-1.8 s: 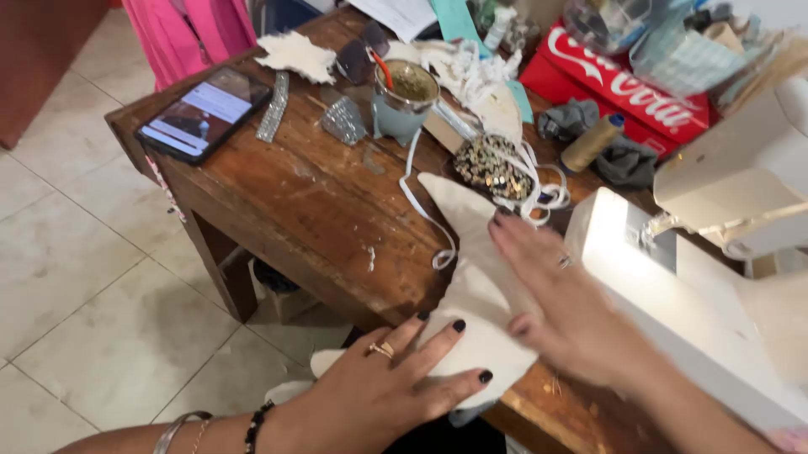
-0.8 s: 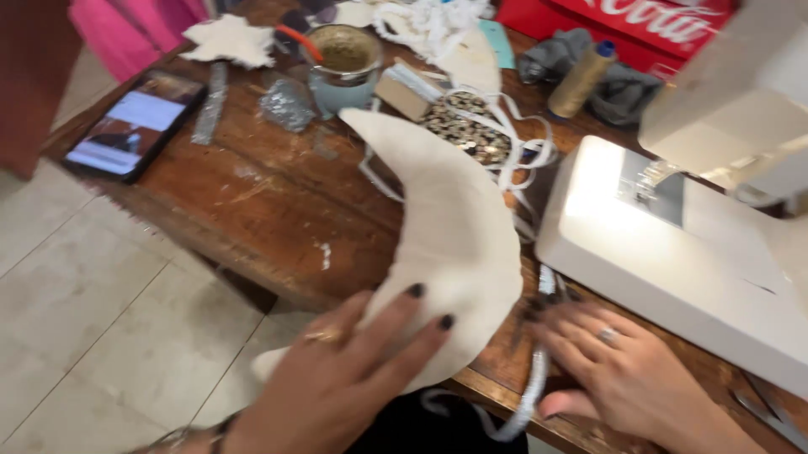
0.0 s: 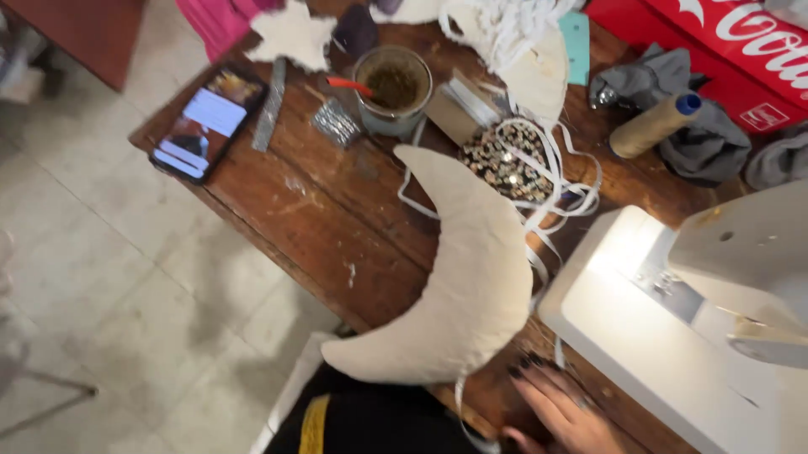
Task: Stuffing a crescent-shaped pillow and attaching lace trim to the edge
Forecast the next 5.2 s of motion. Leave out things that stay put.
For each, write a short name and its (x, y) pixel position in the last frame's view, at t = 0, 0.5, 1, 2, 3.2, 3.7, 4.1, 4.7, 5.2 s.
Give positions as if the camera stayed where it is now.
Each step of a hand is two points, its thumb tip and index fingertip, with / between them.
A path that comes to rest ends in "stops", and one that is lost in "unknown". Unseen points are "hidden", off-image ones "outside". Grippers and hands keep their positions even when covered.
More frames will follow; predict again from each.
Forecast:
cream crescent-shaped pillow: (477, 280) (477, 280) (489, 284) (491, 297) (491, 288) (484, 289) (484, 304) (649, 242) outside
silver rhinestone ornament: (336, 122) (336, 122) (336, 122) (350, 154) (431, 264) (430, 260) (430, 260) (526, 162) outside
right hand: (504, 426)/(516, 377) (538, 402)/(533, 376) (498, 289)/(505, 286) (465, 316)/(534, 287) (427, 310)/(508, 284) (417, 317)/(501, 282) (462, 316)/(499, 309) (554, 286)/(669, 264) (670, 189)/outside

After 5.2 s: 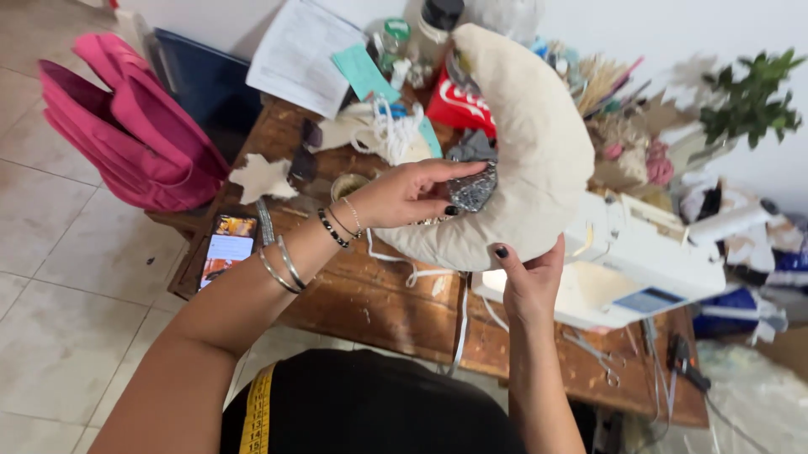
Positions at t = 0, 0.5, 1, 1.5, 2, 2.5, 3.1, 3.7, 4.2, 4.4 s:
cream crescent-shaped pillow: (537, 183) (529, 146) (510, 159) (496, 207) (483, 224) (474, 252) (464, 260) stops
silver rhinestone ornament: (472, 188) (473, 130) (455, 147) (429, 188) (442, 204) (417, 232) (417, 241) (418, 249) (424, 251) (422, 257)
left hand: (456, 208)/(481, 163) (455, 166)/(465, 106) (449, 179)/(454, 118) (427, 195)/(434, 164) (441, 221)/(451, 180) (422, 247)/(420, 203) (424, 266)/(419, 219) (416, 271)/(417, 230) (418, 253)/(414, 229) (415, 270)/(417, 240)
right hand: (497, 242)/(541, 213) (464, 225)/(502, 194) (446, 234)/(476, 198) (457, 270)/(480, 239) (443, 282)/(464, 247) (445, 304)/(463, 272) (439, 314)/(451, 287) (438, 313)/(450, 290) (442, 310)/(452, 287) (448, 311)/(458, 289)

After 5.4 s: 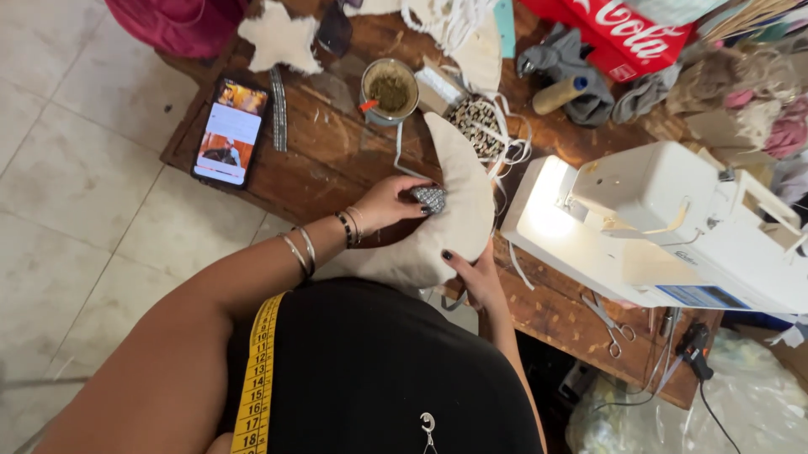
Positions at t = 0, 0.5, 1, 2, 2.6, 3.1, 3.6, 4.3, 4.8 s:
cream crescent-shaped pillow: (461, 224) (471, 216) (460, 224) (462, 221) (544, 173) (537, 184) (473, 221) (453, 230) (458, 229)
silver rhinestone ornament: (428, 198) (434, 198) (425, 204) (430, 203) (487, 182) (481, 166) (435, 189) (428, 201) (430, 206)
left hand: (431, 211)/(431, 179) (432, 209)/(437, 176) (426, 213)/(429, 188) (423, 207)/(432, 186) (478, 203)/(495, 156) (489, 203)/(488, 141) (450, 211)/(436, 178) (432, 200)/(433, 179) (433, 215)/(438, 185)
right hand: (448, 255)/(479, 224) (462, 249)/(492, 203) (448, 242)/(497, 202) (449, 244)/(506, 212) (495, 236)/(543, 208) (481, 236)/(534, 206) (447, 249)/(480, 226) (452, 243)/(481, 218) (446, 259)/(486, 224)

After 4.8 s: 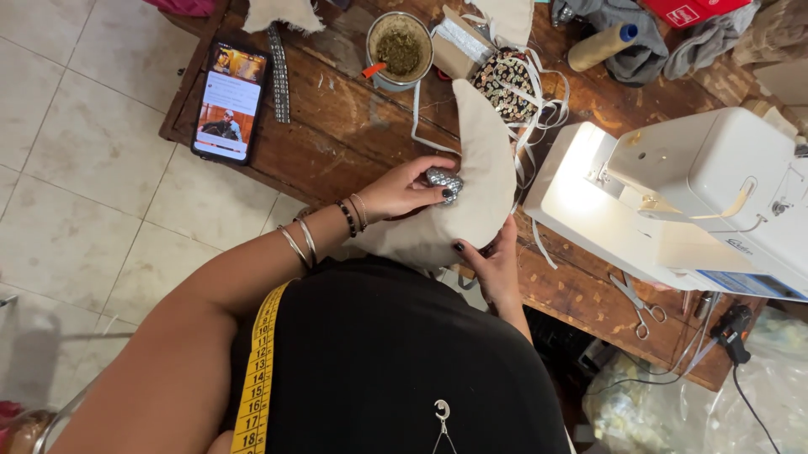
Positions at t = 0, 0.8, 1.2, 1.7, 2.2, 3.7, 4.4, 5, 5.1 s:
cream crescent-shaped pillow: (473, 208) (499, 192) (516, 171) (600, 1) (588, 26) (489, 167) (473, 187) (487, 180) (485, 178)
silver rhinestone ornament: (443, 183) (451, 177) (451, 171) (467, 17) (364, 48) (435, 180) (430, 180) (446, 159) (447, 162)
left hand: (445, 194)/(452, 159) (451, 204)/(463, 140) (450, 201)/(458, 130) (479, 102)/outside (380, 105)/(353, 20) (436, 206)/(440, 160) (424, 194)/(428, 154) (447, 182)/(452, 139) (445, 188)/(451, 145)
right hand: (458, 241)/(504, 202) (468, 243)/(531, 199) (491, 234)/(568, 170) (556, 128)/outside (562, 119)/(677, 8) (484, 214)/(535, 156) (474, 209)/(516, 168) (470, 223)/(502, 180) (470, 222)/(498, 181)

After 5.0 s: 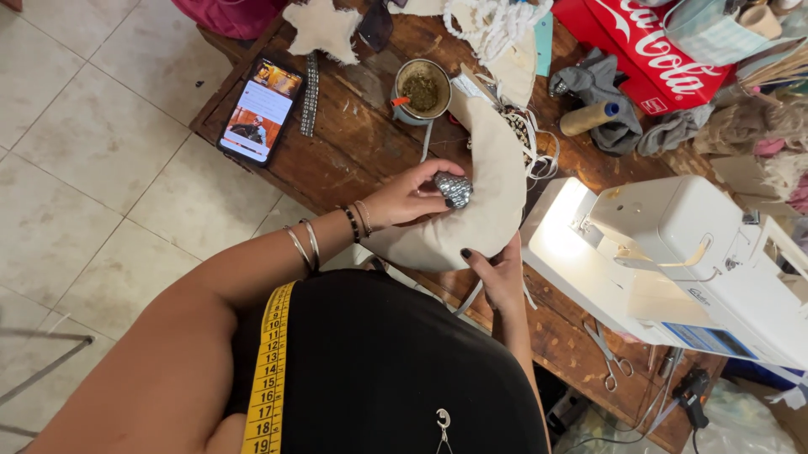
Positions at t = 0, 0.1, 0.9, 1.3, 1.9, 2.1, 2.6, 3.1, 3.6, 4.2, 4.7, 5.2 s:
cream crescent-shaped pillow: (486, 214) (485, 212) (462, 234) stops
silver rhinestone ornament: (453, 189) (453, 192) (442, 192) (443, 190) (438, 196) (438, 201) (414, 183) (407, 169) stops
left hand: (452, 208)/(462, 171) (451, 213)/(460, 176) (446, 199)/(446, 177) (444, 199)/(445, 176) (440, 204)/(446, 184) (438, 208)/(443, 187) (416, 193)/(420, 169) (443, 213)/(429, 221) (435, 210)/(434, 209) (446, 210)/(439, 210) (437, 208)/(434, 209) (439, 218)/(441, 207)
right hand: (467, 251)/(499, 216) (467, 249)/(496, 216) (479, 216)/(483, 188) (498, 211)/(494, 190) (462, 244)/(483, 214) (454, 248)/(478, 216) (453, 250)/(479, 217) (478, 240)/(514, 227) (482, 244)/(503, 233) stops

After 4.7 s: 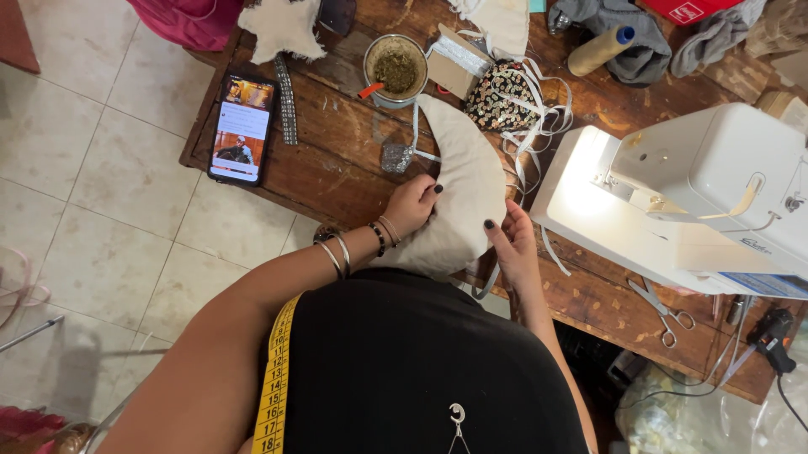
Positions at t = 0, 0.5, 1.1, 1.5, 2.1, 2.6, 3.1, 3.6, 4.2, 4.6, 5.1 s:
cream crescent-shaped pillow: (467, 212) (470, 212) (477, 208) (512, 189) (485, 206) (484, 211) (486, 204) (486, 197) (485, 197) (486, 198) (571, 158)
silver rhinestone ornament: (396, 158) (396, 158) (396, 158) (396, 158) (401, 158) (446, 180) (452, 184) (457, 176) (458, 175) (453, 173) (509, 158)
left hand: (440, 189)/(438, 189) (442, 200)/(443, 187) (423, 258)/(425, 232) (417, 264)/(445, 229) (398, 176)/(413, 134) (439, 195)/(452, 159) (446, 199)/(456, 160) (455, 192)/(448, 155) (448, 181)/(456, 157) (447, 179)/(451, 154) (480, 161)/(514, 129)
right hand: (490, 223)/(511, 202) (492, 224)/(510, 204) (490, 235)/(500, 215) (500, 215)/(532, 202) (481, 219)/(527, 193) (475, 239)/(510, 199) (472, 238)/(508, 199) (469, 238)/(504, 197) (470, 236)/(502, 195) (481, 227)/(525, 201) (518, 216)/(566, 175)

